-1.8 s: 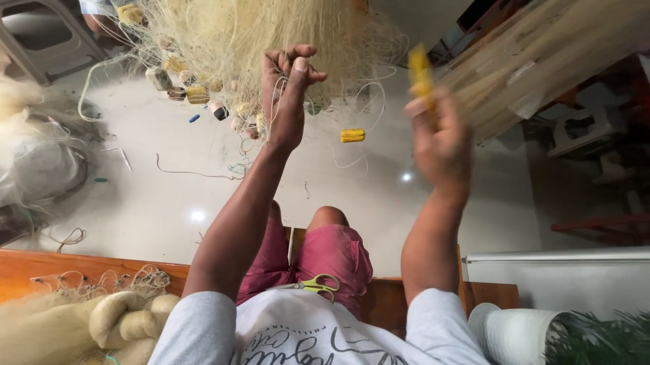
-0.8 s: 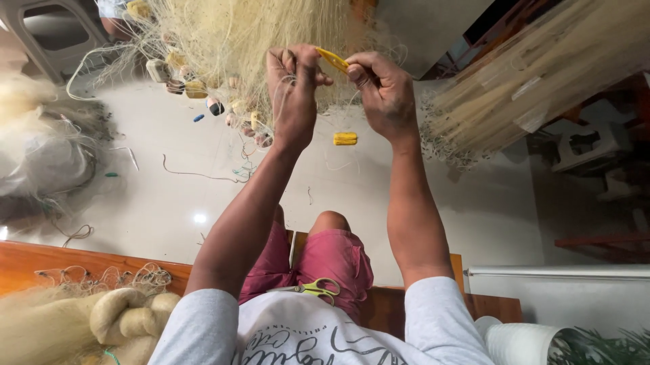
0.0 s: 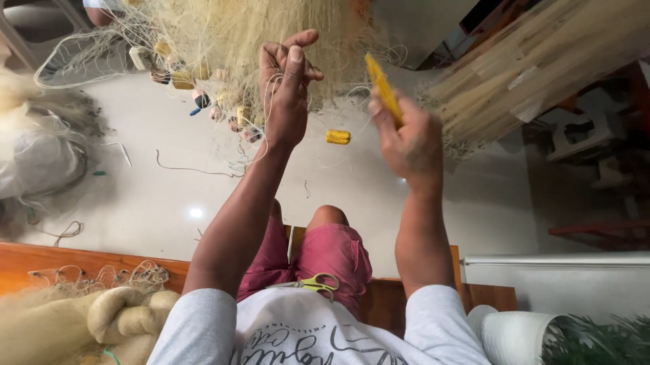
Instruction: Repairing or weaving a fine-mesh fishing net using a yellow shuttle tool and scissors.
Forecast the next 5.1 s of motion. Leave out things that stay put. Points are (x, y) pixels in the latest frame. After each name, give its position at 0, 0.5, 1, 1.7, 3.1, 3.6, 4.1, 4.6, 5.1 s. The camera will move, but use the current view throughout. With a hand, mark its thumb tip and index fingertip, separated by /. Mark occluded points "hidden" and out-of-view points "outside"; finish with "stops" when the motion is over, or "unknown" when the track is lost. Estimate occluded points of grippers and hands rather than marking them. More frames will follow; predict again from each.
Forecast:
yellow netting shuttle: (385, 91) (338, 152) (353, 156) (340, 22) (369, 147) (394, 112) (408, 96) (407, 94) (369, 45)
pale fine-mesh fishing net with floats: (254, 49) (260, 49) (258, 46) (239, 40) (258, 49) (249, 40) (242, 31) (246, 30) (261, 35)
left hand: (296, 52)/(291, 65) (299, 57)/(297, 69) (319, 62)/(290, 68) (289, 12)/(272, 38) (317, 43)/(289, 57) (281, 48)/(280, 45) (281, 33)/(284, 35) (278, 32)/(282, 36) (305, 55)/(296, 66)
right hand: (372, 106)/(373, 98) (330, 156)/(326, 140) (337, 160)/(329, 152) (351, 19)/(352, 12) (354, 145)/(347, 138) (375, 113)/(366, 100) (387, 100)/(379, 91) (387, 99)/(383, 85) (373, 36)/(380, 22)

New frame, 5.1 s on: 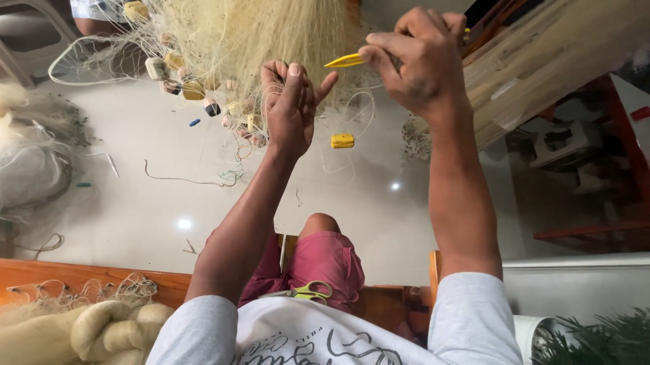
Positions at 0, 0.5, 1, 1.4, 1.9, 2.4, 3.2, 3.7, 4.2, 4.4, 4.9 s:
yellow netting shuttle: (357, 59) (335, 73) (535, 54) (536, 109) (355, 111) (332, 57) (360, 91) (383, 74) (395, 54) (402, 43) (344, 62)
pale fine-mesh fishing net with floats: (254, 49) (249, 54) (257, 63) (268, 63) (257, 63) (247, 61) (249, 65) (253, 67) (257, 70) (255, 68) (251, 63)
left hand: (297, 68)/(287, 78) (316, 75)/(311, 75) (312, 72)/(311, 74) (306, 70)/(311, 76) (289, 63)/(302, 74) (288, 64)/(304, 78) (294, 80)/(300, 85) (300, 83)/(302, 94) (321, 87)/(306, 97) (325, 82)/(299, 93) (283, 59)/(300, 71)
right hand: (361, 50)/(368, 37) (335, 82)/(341, 50) (517, 68)/(524, 58) (607, 108)/(607, 71) (377, 115)/(365, 103) (340, 47)/(335, 50) (351, 103)/(377, 104) (369, 23)/(384, 49) (369, 24)/(368, 60) (359, 56)/(341, 57) (350, 55)/(349, 44)

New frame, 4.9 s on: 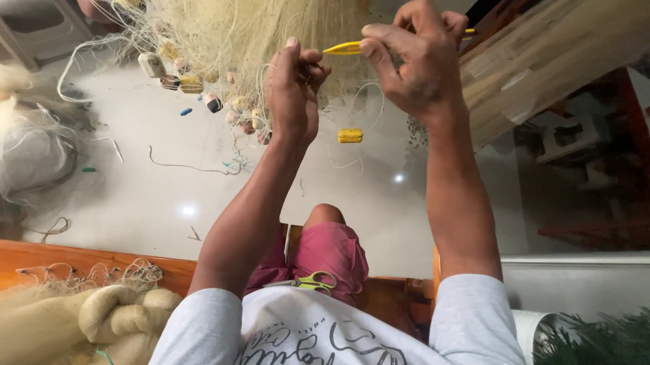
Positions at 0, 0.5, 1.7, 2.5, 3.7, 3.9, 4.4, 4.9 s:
yellow netting shuttle: (357, 47) (328, 32) (373, 123) (353, 76) (335, 42) (329, 33) (465, 177) (366, 180)
pale fine-mesh fishing net with floats: (259, 46) (246, 33) (273, 52) (257, 38) (252, 27) (261, 28) (274, 32) (269, 37)
left hand: (292, 42)/(310, 55) (299, 36)/(305, 45) (332, 55)/(308, 67) (317, 49)/(297, 63) (311, 41)/(309, 46) (319, 38)/(321, 41) (306, 43)/(298, 62) (322, 50)/(296, 64)
right hand: (364, 39)/(363, 27) (335, 31)/(331, 1) (364, 138)/(359, 130) (371, 98)/(355, 93) (336, 46)/(335, 12) (320, 36)/(319, 25) (464, 187)/(456, 165) (363, 198)/(347, 191)

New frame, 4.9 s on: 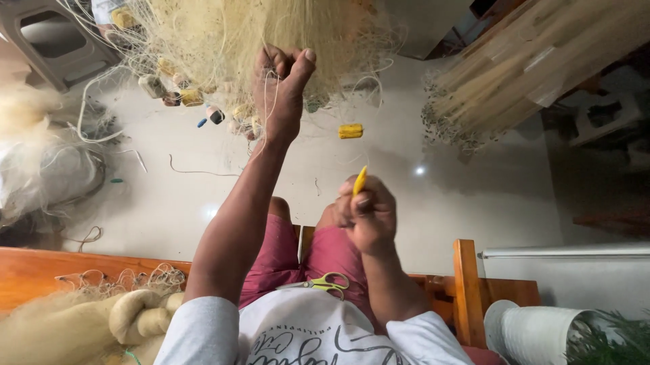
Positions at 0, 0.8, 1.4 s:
yellow netting shuttle: (361, 182) (288, 96) (290, 86)
pale fine-mesh fishing net with floats: (254, 46) (250, 44) (266, 29)
left hand: (308, 53)/(284, 70) (270, 57)/(297, 68) (268, 54)/(292, 57)
right hand: (358, 201)/(343, 195) (323, 146)/(345, 119) (333, 290)/(329, 274)

